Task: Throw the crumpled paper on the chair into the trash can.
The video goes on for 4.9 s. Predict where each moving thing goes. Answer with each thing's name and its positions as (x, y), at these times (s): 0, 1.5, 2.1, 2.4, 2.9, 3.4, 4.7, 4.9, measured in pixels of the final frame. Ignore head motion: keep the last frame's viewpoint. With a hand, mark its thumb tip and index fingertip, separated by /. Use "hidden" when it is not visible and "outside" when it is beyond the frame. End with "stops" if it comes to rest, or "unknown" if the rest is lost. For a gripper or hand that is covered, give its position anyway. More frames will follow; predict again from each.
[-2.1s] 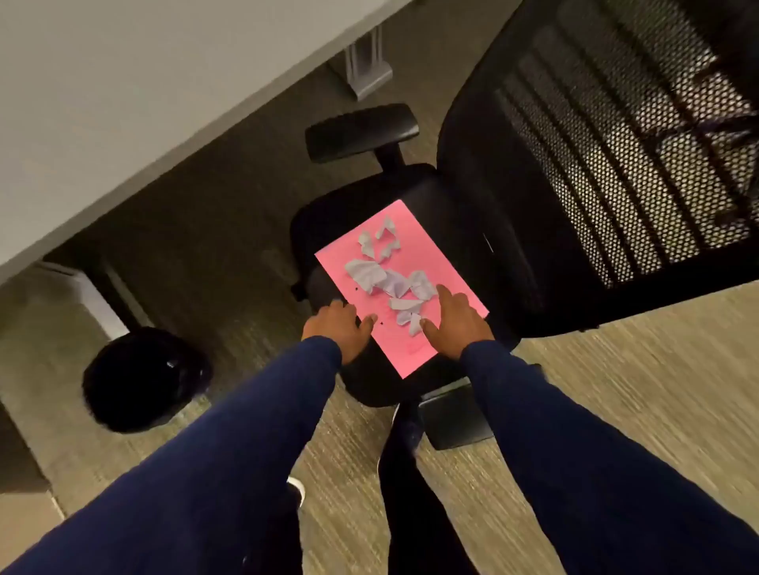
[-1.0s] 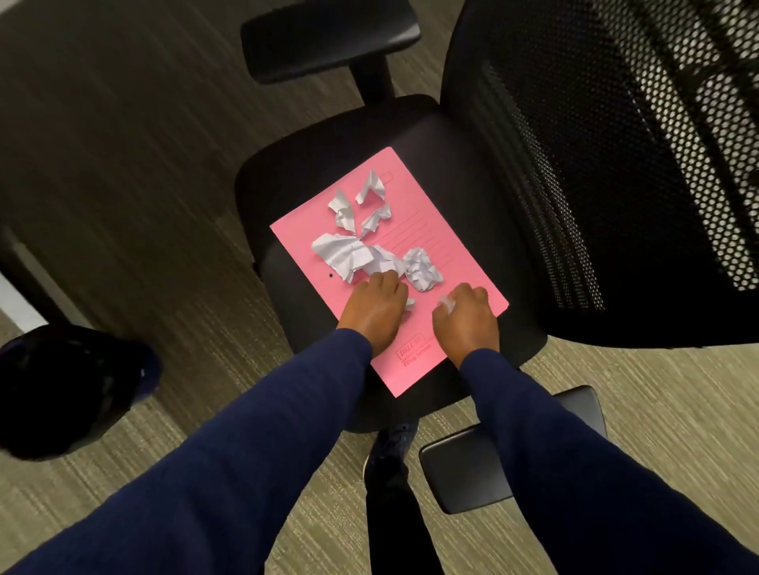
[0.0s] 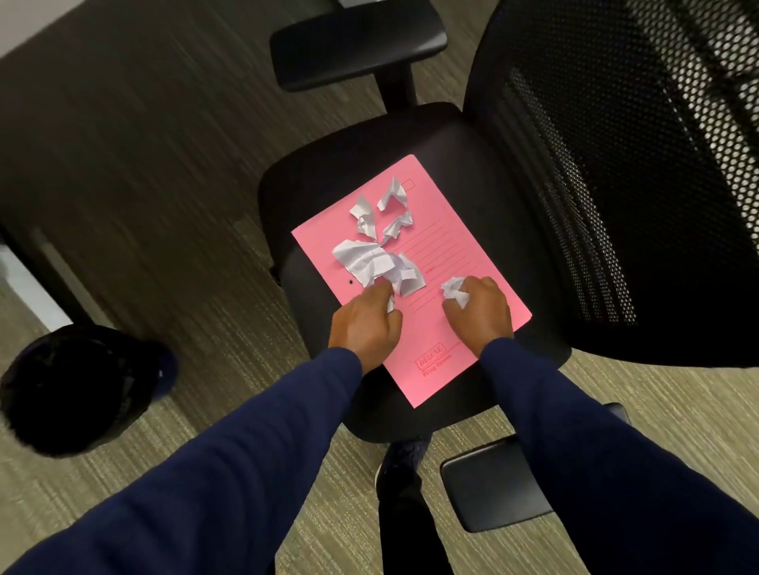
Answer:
small crumpled paper: (390, 303) (18, 428) outside hidden hidden hidden hidden hidden
crumpled paper wad: (454, 290) (37, 381) hidden hidden hidden hidden hidden hidden
crumpled paper piece: (404, 274) (404, 274) (404, 274) (404, 274) (404, 274) (404, 274) (410, 286) (437, 273)
left hand: (395, 303)/(391, 293) outside/(30, 399) outside outside (32, 390)/(54, 411) (226, 312)/(227, 318) (359, 285)/(360, 268) (357, 276)/(356, 271)
right hand: (450, 292)/(459, 283) (43, 372)/(64, 373) (8, 382)/(35, 380) (2, 384)/(13, 386) (49, 382)/(76, 361) (247, 316)/(261, 291) (414, 273)/(417, 274) (427, 270)/(429, 267)

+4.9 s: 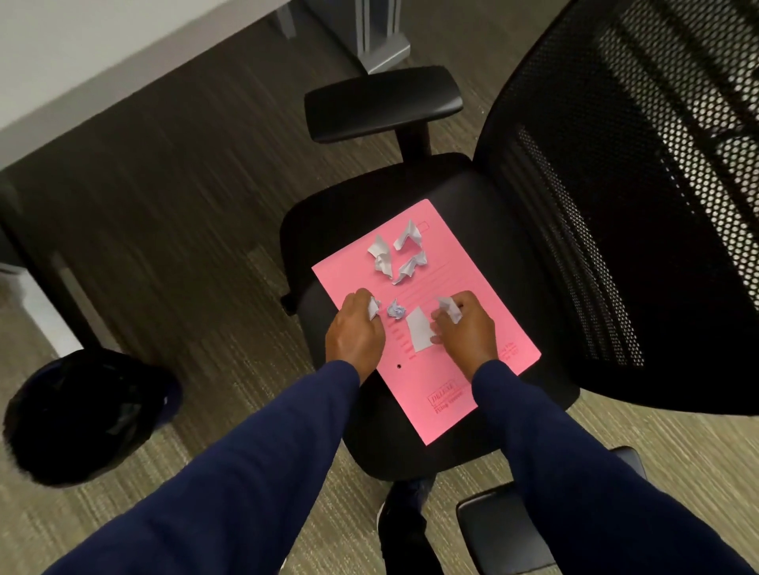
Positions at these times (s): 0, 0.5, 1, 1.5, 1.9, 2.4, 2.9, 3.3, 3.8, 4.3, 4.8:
large crumpled paper: (374, 308) (405, 317) (378, 320) (299, 331) (158, 390) (27, 455) (37, 448) hidden hidden hidden hidden
crumpled paper piece: (449, 311) (425, 326) (417, 325) (357, 340) (220, 358) (107, 388) (73, 426) hidden hidden hidden hidden
left hand: (374, 312)/(373, 307) (403, 326)/(397, 300) (383, 327)/(371, 310) (312, 338)/(316, 332) (129, 353)/(162, 385) (14, 447)/(39, 449) (2, 435)/(26, 432) outside/(10, 434) (24, 446)/(40, 443) (135, 401)/(138, 404) (338, 307)/(329, 289)
right hand: (441, 308)/(443, 306) (409, 330)/(432, 307) (407, 327)/(420, 322) (336, 326)/(339, 337) (213, 327)/(214, 367) (80, 393)/(104, 403) (23, 406)/(61, 395) (20, 398)/(56, 396) (31, 428)/(53, 429) (156, 382)/(176, 371) (368, 305)/(380, 289)

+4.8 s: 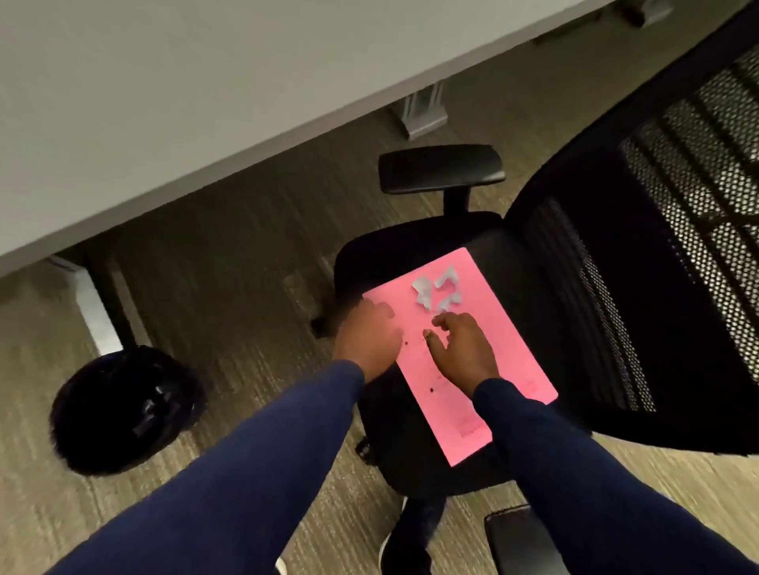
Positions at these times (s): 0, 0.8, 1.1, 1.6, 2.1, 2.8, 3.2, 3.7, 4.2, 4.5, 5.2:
crumpled paper scrap: (422, 292) (431, 299) (432, 301) (426, 332) (380, 340) (194, 383) (99, 404) (65, 413) hidden hidden hidden
crumpled paper scraps: (448, 289) (452, 296) (450, 311) (448, 334) (425, 340) (245, 356) (144, 377) (93, 394) hidden hidden hidden
left hand: (400, 329)/(391, 313) (432, 309)/(430, 284) (434, 315)/(440, 288) (420, 330)/(423, 329) (370, 345)/(382, 338) (188, 386)/(191, 388) (101, 410)/(91, 398) (66, 409)/(57, 402) (81, 418)/(81, 413) (129, 402)/(131, 402) (342, 356)/(339, 348)
right hand: (425, 330)/(433, 319) (444, 314)/(448, 281) (449, 320)/(449, 303) (454, 330)/(456, 328) (420, 343)/(423, 340) (234, 358)/(244, 367) (129, 388)/(140, 380) (73, 411)/(92, 374) (77, 407)/(92, 394) (140, 385)/(150, 376) (364, 351)/(362, 334)

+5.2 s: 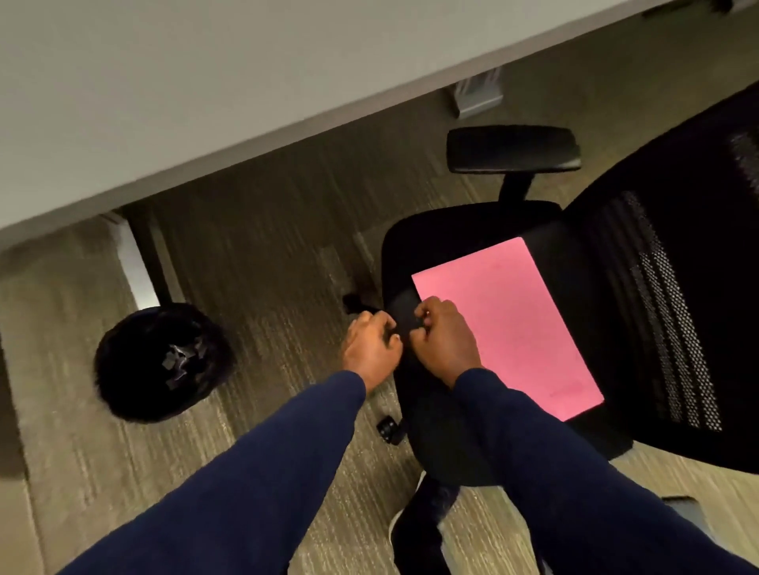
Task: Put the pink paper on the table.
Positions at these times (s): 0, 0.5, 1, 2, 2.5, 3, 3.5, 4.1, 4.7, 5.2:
pink paper folder: (508, 328) (503, 344) (516, 329) (457, 197) (198, 24) outside outside outside outside outside
left hand: (395, 338)/(390, 329) (466, 347)/(448, 343) (501, 328)/(512, 312) (367, 143)/(361, 140) outside outside outside outside outside outside
right hand: (418, 335)/(417, 318) (518, 355)/(551, 321) (527, 342)/(556, 328) (601, 197)/(586, 201) outside outside outside outside outside outside

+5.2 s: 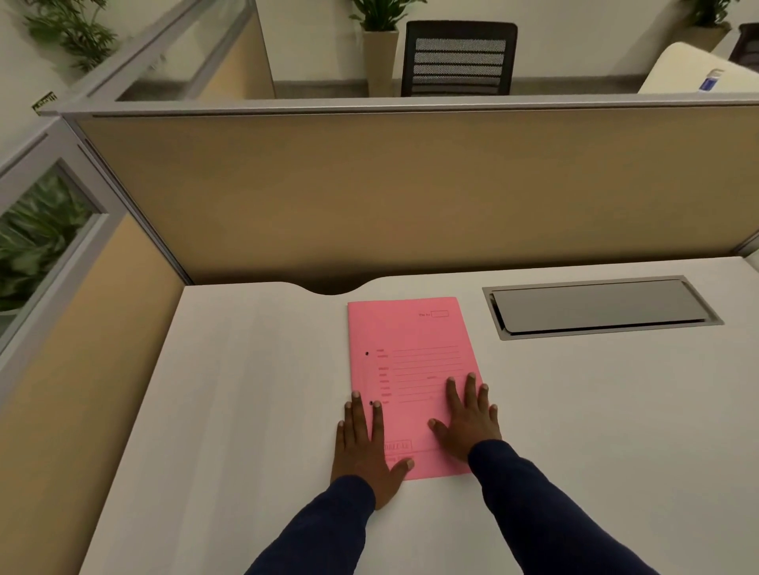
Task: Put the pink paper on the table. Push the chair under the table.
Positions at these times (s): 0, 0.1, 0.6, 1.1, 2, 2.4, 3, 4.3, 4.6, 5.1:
left hand: (410, 456)/(371, 400) (410, 450)/(371, 394) (403, 439)/(370, 385) (392, 471)/(355, 417) outside outside unknown
right hand: (431, 417)/(455, 377) (431, 412)/(454, 372) (438, 412)/(452, 363) (449, 454)/(467, 400) outside outside unknown

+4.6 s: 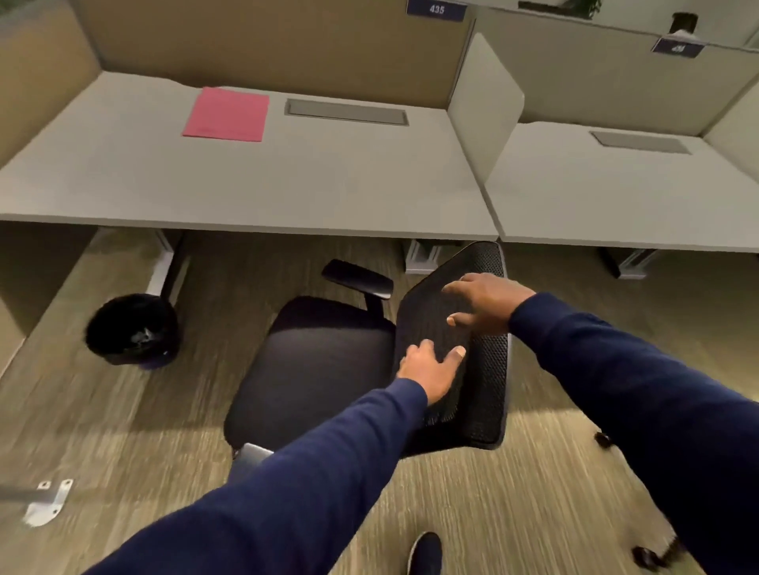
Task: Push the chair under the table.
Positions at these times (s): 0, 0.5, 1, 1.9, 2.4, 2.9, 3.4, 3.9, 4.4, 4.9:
black office chair: (374, 368) (415, 384) (417, 383) (369, 400) (342, 366) (306, 327) (288, 281) (279, 248) (269, 234) (261, 232)
left hand: (460, 348)/(430, 347) (531, 364)/(469, 336) (501, 388)/(473, 344) (407, 464)/(389, 433) (336, 418)/(322, 402) (296, 362)/(284, 340) (267, 300)/(260, 285) (254, 242)/(248, 234) (246, 231)/(241, 221) (255, 197)/(243, 207)
right hand: (448, 318)/(444, 286) (492, 314)/(482, 298) (500, 336)/(484, 307) (411, 432)/(419, 420) (343, 398)/(361, 389) (341, 334)/(364, 324) (305, 269)/(330, 274) (288, 216)/(314, 229) (277, 206)/(305, 217) (274, 197)/(299, 204)

